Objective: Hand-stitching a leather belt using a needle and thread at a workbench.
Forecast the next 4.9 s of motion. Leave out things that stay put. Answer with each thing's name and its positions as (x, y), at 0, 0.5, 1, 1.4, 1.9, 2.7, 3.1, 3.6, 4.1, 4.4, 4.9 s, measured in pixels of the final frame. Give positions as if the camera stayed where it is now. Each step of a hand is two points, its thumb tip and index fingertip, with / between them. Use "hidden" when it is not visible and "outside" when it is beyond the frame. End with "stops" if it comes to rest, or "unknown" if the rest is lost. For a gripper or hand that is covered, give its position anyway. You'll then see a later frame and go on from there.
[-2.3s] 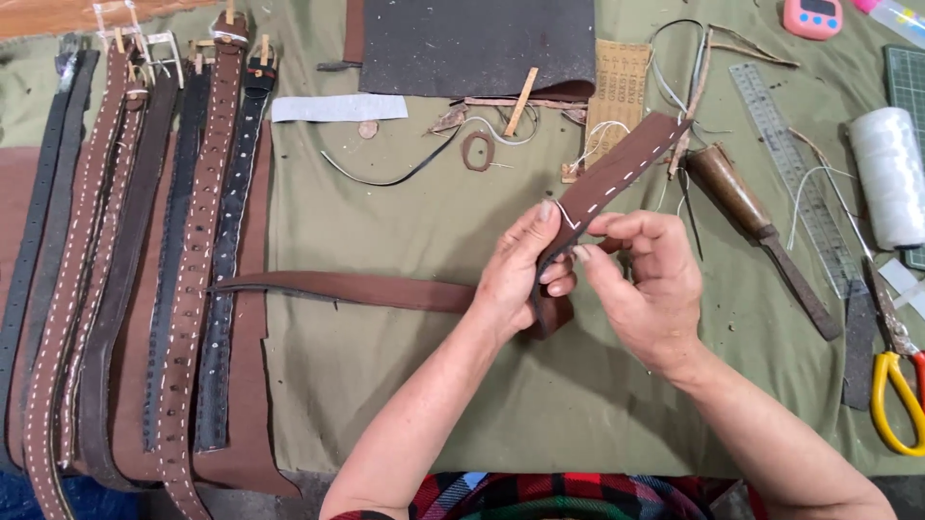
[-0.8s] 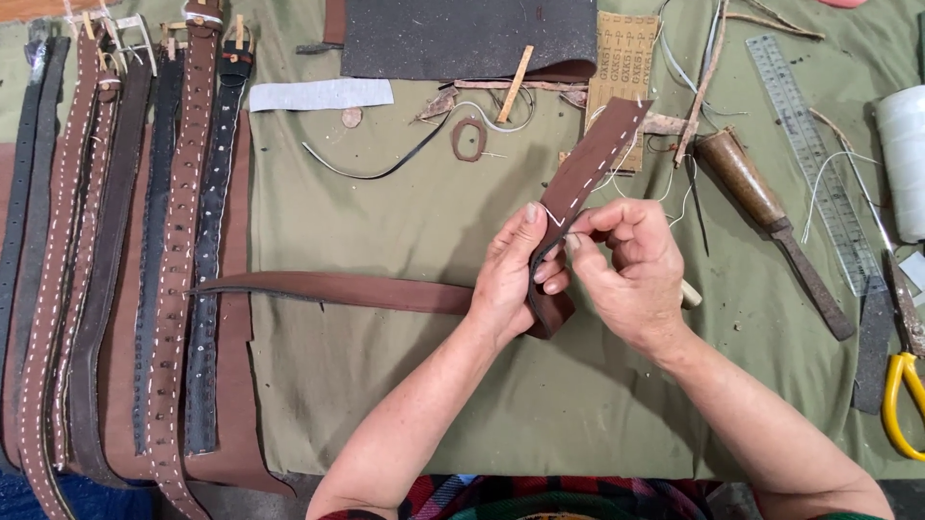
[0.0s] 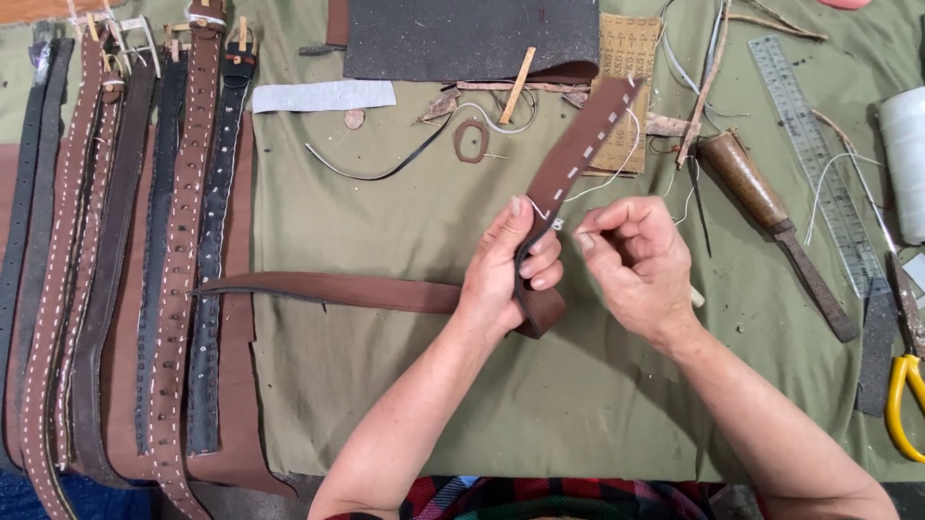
brown leather strap, partly stitched: (542, 309) (555, 315) (547, 314) (553, 316) (541, 308) (538, 308) (544, 306) (495, 274) (515, 281) (522, 280) (536, 280)
awl with light wooden handle: (695, 296) (695, 296) (695, 296) (695, 296) (695, 296) (695, 296) (695, 296) (695, 296) (695, 296) (634, 241) (654, 245)
white stitching thread: (578, 231) (583, 243) (579, 234) (583, 240) (568, 222) (568, 216) (595, 215) (626, 186) (658, 166) stops
left hand: (524, 200)/(535, 221) (550, 214)/(560, 227) (534, 209)/(545, 220) (545, 215)/(553, 228) (521, 199)/(529, 219) (517, 200)/(527, 220) (531, 203)/(539, 221) (443, 163)/(459, 189) (484, 171)/(496, 202) (505, 188)/(525, 178) (532, 200)/(541, 177)
right hand: (584, 237)/(600, 222) (586, 243)/(604, 224) (594, 240)/(610, 224) (589, 242)/(605, 223) (590, 237)/(603, 207) (603, 214)/(613, 186) (611, 226)/(604, 200) (720, 171)/(714, 173) (826, 125)/(849, 111) (617, 258)/(637, 232) (647, 274)/(627, 238)

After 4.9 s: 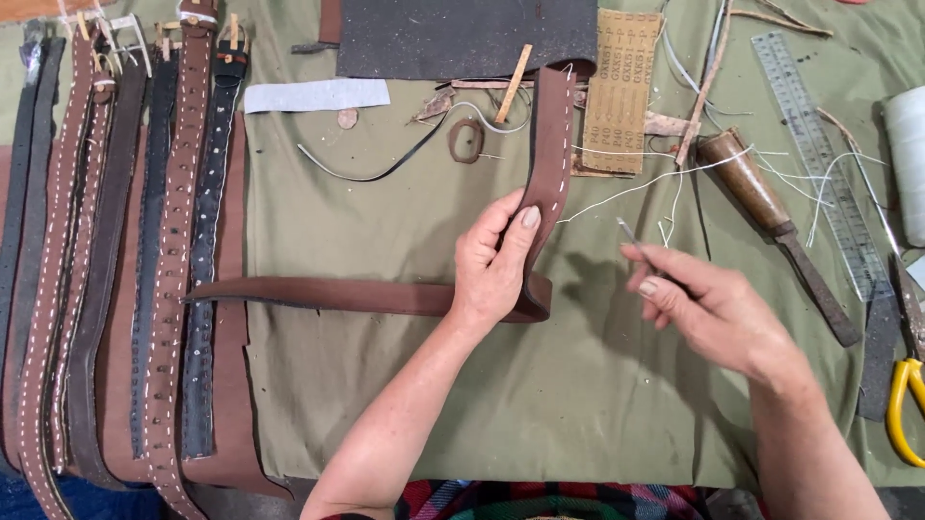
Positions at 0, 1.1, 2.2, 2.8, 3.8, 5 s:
awl with light wooden handle: (653, 269) (628, 283) (626, 284) (628, 281) (615, 269) (589, 263)
left hand: (529, 215)/(538, 191) (545, 226)/(548, 201) (540, 219)/(539, 198) (552, 232)/(554, 209) (559, 241)/(557, 217) (548, 243)/(560, 224)
right hand: (648, 289)/(627, 251) (604, 278)/(582, 243) (596, 284)/(582, 252) (600, 281)/(586, 248) (605, 277)/(591, 251) (583, 273)/(573, 245)

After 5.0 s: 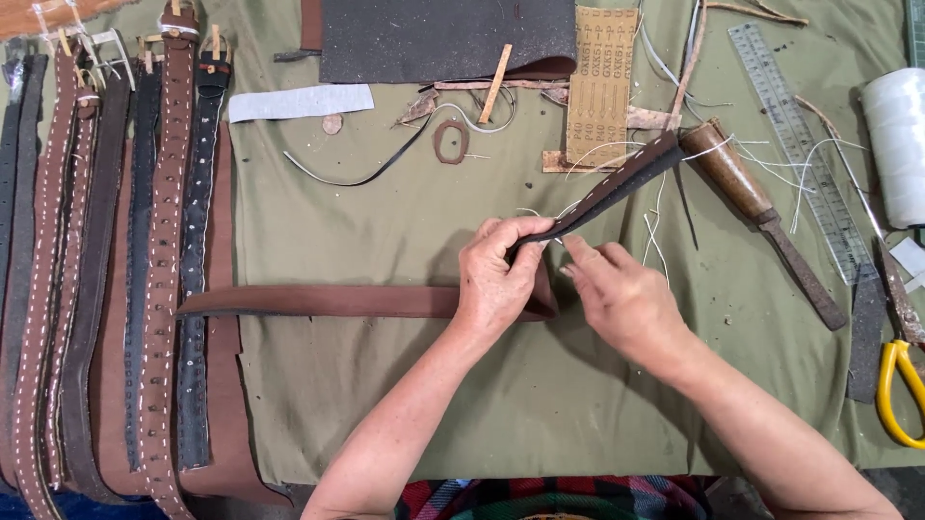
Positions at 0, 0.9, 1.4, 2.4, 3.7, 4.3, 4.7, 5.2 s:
brown leather strap, partly stitched: (539, 299) (543, 298) (541, 299) (519, 298) (517, 300) (515, 299) (515, 297) (510, 292)
awl with light wooden handle: (577, 257) (575, 258) (569, 262) (577, 274) (565, 271) (560, 273) (557, 272) (561, 261)
left hand: (538, 239)/(548, 220) (537, 240)/(545, 225) (534, 242)/(542, 229) (505, 220)/(504, 216) (507, 226)/(512, 219) (504, 223)/(509, 217) (503, 224)/(507, 217) (492, 212)/(495, 205)
right hand: (574, 268)/(563, 240) (573, 272)/(562, 245) (565, 272)/(556, 248) (579, 255)/(550, 263) (550, 277)/(551, 251) (546, 272)/(549, 252) (541, 273)/(546, 252) (560, 256)/(549, 240)

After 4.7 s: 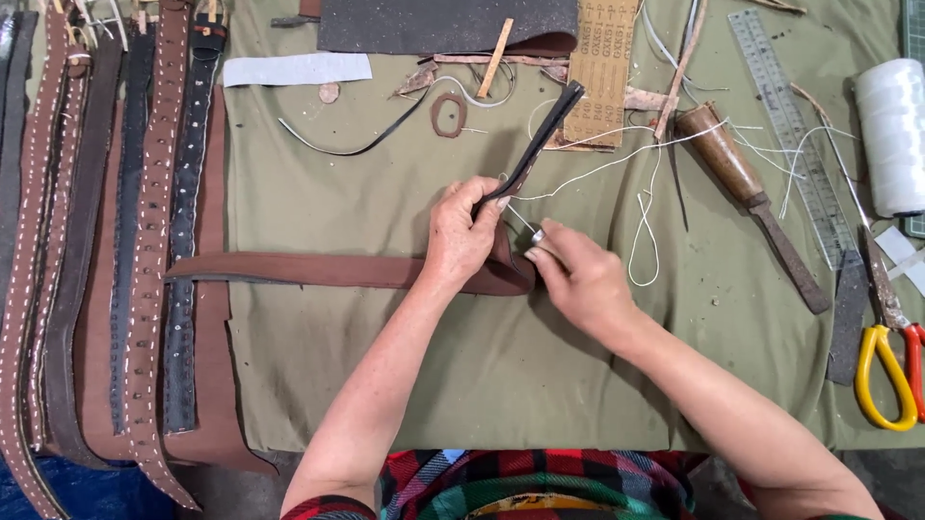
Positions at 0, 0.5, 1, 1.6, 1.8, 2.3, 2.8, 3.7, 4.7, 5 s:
right hand: (535, 249)/(541, 228) (555, 230)/(544, 215) (550, 250)/(552, 216) (539, 251)/(548, 220) (545, 242)/(541, 230) (538, 255)/(547, 221) (530, 256)/(541, 227) (551, 248)/(555, 218) (534, 250)/(543, 224) (536, 248)/(544, 221)

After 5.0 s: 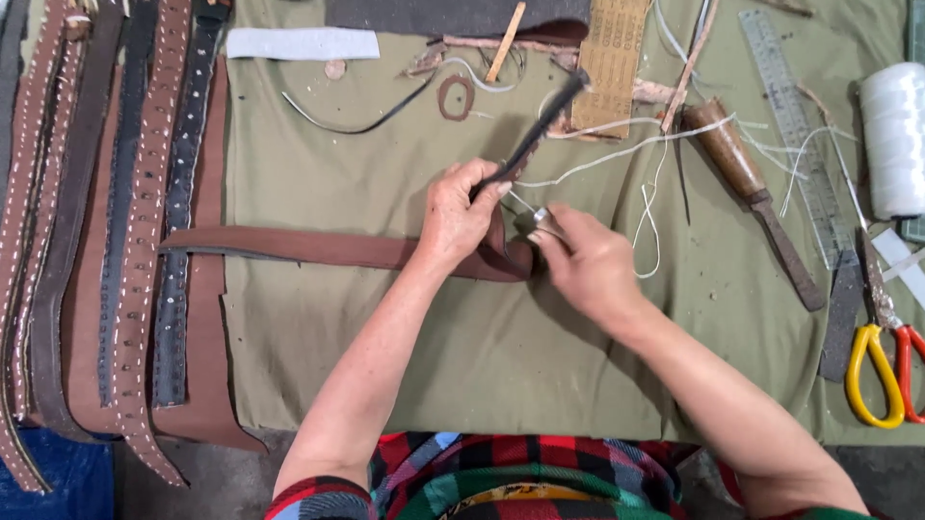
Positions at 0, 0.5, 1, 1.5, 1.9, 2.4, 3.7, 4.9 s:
awl with light wooden handle: (549, 225) (543, 230) (580, 205) (426, 174) (436, 185) (531, 256) (542, 234) (544, 226)
white stitching thread: (645, 142) (645, 142) (645, 142) (586, 170) (589, 175) (644, 150) stops
left hand: (503, 188)/(505, 178) (498, 186)/(501, 177) (516, 184)/(517, 188) (498, 178)/(510, 182) (516, 186)/(523, 197) (490, 175)/(491, 166) (499, 193)/(497, 181) (498, 186)/(491, 185)
right hand: (538, 238)/(548, 211) (530, 240)/(543, 214) (576, 229)/(579, 178) (564, 179)/(559, 146) (587, 177)/(586, 162) (529, 218)/(532, 192) (529, 239)/(526, 224) (534, 228)/(529, 221)

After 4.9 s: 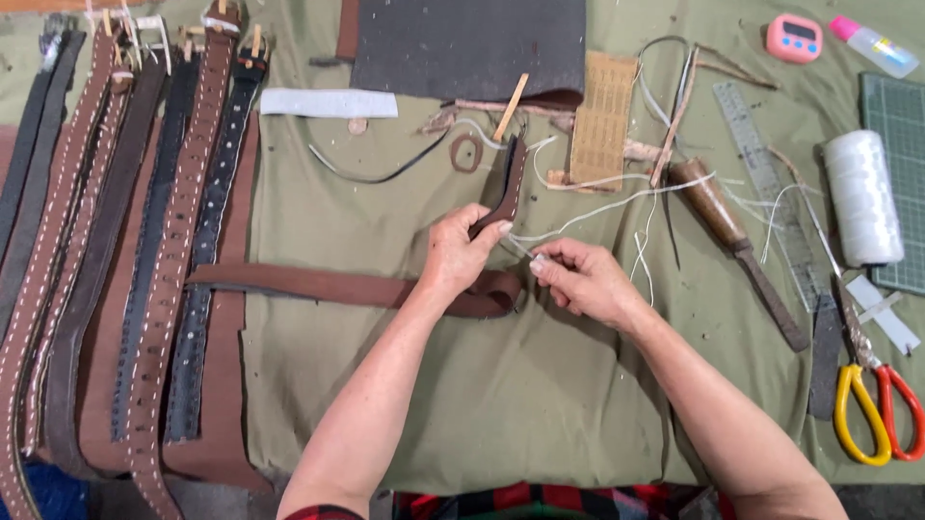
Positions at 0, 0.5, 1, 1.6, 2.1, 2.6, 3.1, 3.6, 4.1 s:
right hand: (537, 265)/(532, 259) (542, 272)/(532, 252) (528, 277)/(528, 244) (552, 269)/(538, 259) (530, 284)/(531, 254) (529, 279)/(529, 257) (523, 278)/(522, 255) stops

